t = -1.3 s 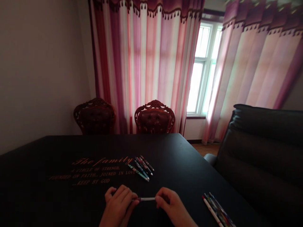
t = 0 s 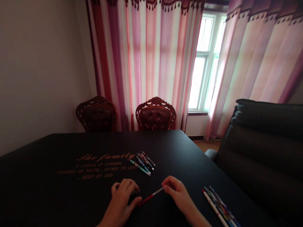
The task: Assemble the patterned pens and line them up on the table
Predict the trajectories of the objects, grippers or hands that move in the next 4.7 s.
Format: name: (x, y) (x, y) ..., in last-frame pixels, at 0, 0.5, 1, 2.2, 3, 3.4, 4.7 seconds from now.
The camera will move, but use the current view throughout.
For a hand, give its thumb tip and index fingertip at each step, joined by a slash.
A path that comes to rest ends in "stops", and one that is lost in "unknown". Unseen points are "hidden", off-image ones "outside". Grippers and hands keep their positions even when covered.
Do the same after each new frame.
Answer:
translucent white pen front section: (159, 190) (164, 186) (152, 197) (157, 196) (150, 192) (149, 195) (162, 184)
red ink refill: (147, 199) (149, 195) (149, 192) stops
left hand: (138, 198)/(139, 194) (134, 200)/(137, 199) (145, 207)/(148, 197) (146, 209)/(150, 211) (145, 192)/(145, 192) (146, 198)/(146, 196) (137, 199)/(142, 199)
right hand: (164, 187)/(162, 188) (170, 181)/(168, 183) (157, 197)/(156, 195) (166, 195)/(163, 194) (158, 194)/(157, 193) (156, 196)/(156, 195) (168, 181)/(167, 180)

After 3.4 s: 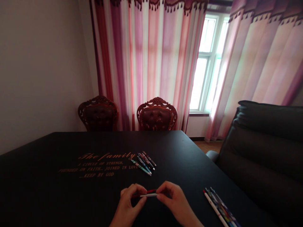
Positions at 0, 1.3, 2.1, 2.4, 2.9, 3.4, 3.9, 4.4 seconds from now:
translucent white pen front section: (150, 195) (163, 184) (163, 183) (163, 184) (153, 194) (161, 182) (161, 184) (157, 188)
red ink refill: (151, 191) (150, 192) (149, 189) (149, 190) (149, 186) (149, 182) (149, 186) (146, 189)
left hand: (147, 197)/(147, 195) (138, 199)/(143, 198) (138, 193)/(141, 194) (140, 194)/(142, 195) (143, 198)/(146, 199) (132, 195)/(134, 190) (134, 192)/(135, 191) (137, 194)/(138, 194)
right hand: (157, 195)/(157, 195) (169, 181)/(168, 180) (169, 181)/(169, 180) (169, 183)/(168, 181) (159, 194)/(160, 192) (166, 183)/(167, 183) (166, 184)/(167, 184) (163, 189)/(164, 187)

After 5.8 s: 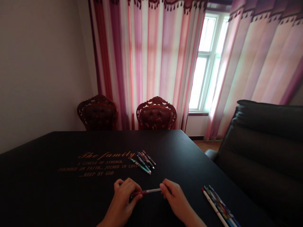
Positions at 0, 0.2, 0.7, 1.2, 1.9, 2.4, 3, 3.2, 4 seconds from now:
red patterned pen barrel: (140, 192) (140, 192) (139, 190) (142, 182) (142, 184) (148, 186) (230, 206) (226, 204) (226, 204)
translucent white pen front section: (153, 190) (154, 190) (152, 190) (156, 183) (155, 186) (161, 188) (244, 223) hidden hidden
left hand: (141, 195)/(141, 195) (140, 195)/(142, 195) (141, 192)/(140, 190) (134, 178)/(139, 180) (134, 178)/(137, 185) (135, 180)/(136, 183) (136, 181)/(138, 184) (136, 180)/(138, 184) (134, 182)/(139, 189)
right hand: (160, 184)/(164, 196) (160, 181)/(164, 199) (159, 190)/(158, 190) (161, 182)/(161, 185) (159, 186)/(159, 187) (169, 191)/(169, 192) outside outside (144, 178)/(146, 171)

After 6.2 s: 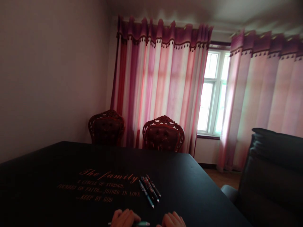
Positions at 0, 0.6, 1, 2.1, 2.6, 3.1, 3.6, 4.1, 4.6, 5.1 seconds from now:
teal patterned pen barrel: hidden hidden (143, 226) (145, 226) (139, 225) (135, 225) outside stops
teal rubber pen grip: hidden hidden (153, 225) (154, 226) (168, 217) (158, 225) (170, 220) (163, 222) outside outside
dark ink refill: hidden hidden hidden hidden (154, 224) outside outside outside stops

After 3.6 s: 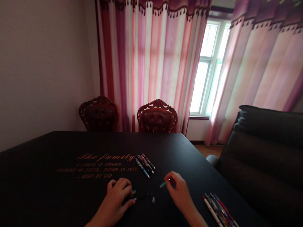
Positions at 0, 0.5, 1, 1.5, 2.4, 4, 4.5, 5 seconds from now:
teal rubber pen grip: (163, 185) (157, 186) (146, 197) (144, 205) (142, 204) (139, 198) stops
white inner pen tube: hidden hidden hidden hidden (160, 188) (159, 195) (159, 195) (161, 189)
left hand: (132, 200)/(133, 198) (131, 193)/(133, 193) (142, 196)/(147, 194) (141, 204)/(147, 203) (139, 206)/(144, 205) unknown
right hand: (168, 181)/(165, 183) (162, 184)/(160, 184) (149, 199)/(149, 196) (146, 206)/(148, 202) (164, 189)/(164, 190) unknown

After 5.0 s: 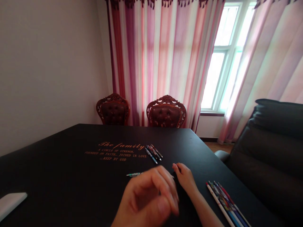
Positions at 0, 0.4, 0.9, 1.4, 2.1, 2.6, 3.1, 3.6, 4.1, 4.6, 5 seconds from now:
teal patterned pen barrel: (134, 175) (134, 175) (134, 175) (134, 175) (134, 175) (134, 175) hidden hidden hidden hidden (140, 169)
teal rubber pen grip: (148, 178) (148, 177) (149, 175) (149, 171) (151, 175) (153, 180) (166, 168) (167, 168) (166, 169) (160, 173) (164, 170)
white inner pen tube: (167, 173) (169, 170) (167, 164) (155, 169) (156, 172) (158, 169) (160, 166) (161, 166) (160, 167) (154, 171) (158, 168)
dark ink refill: (155, 175) (155, 175) (155, 175) hidden hidden hidden (152, 176) (152, 170) (152, 171) (150, 173) (151, 169)
left hand: (160, 182)/(163, 189) (151, 177)/(150, 175) (147, 175)/(148, 175) (146, 172)/(147, 173) (149, 173)/(149, 174) (152, 178)/(151, 179) (143, 177)/(146, 176) (143, 171)/(144, 173) (143, 171)/(145, 173) (145, 173)/(147, 175) (140, 175)/(143, 170)
right hand: (174, 164)/(174, 171) (172, 173)/(172, 172) (173, 170)/(171, 170) (162, 173)/(160, 174) (160, 173)/(159, 173) (156, 178)/(155, 178) (168, 166)/(168, 166) (169, 165)/(169, 166) (168, 166)/(168, 166) (162, 170)/(162, 169) (166, 167)/(166, 168)

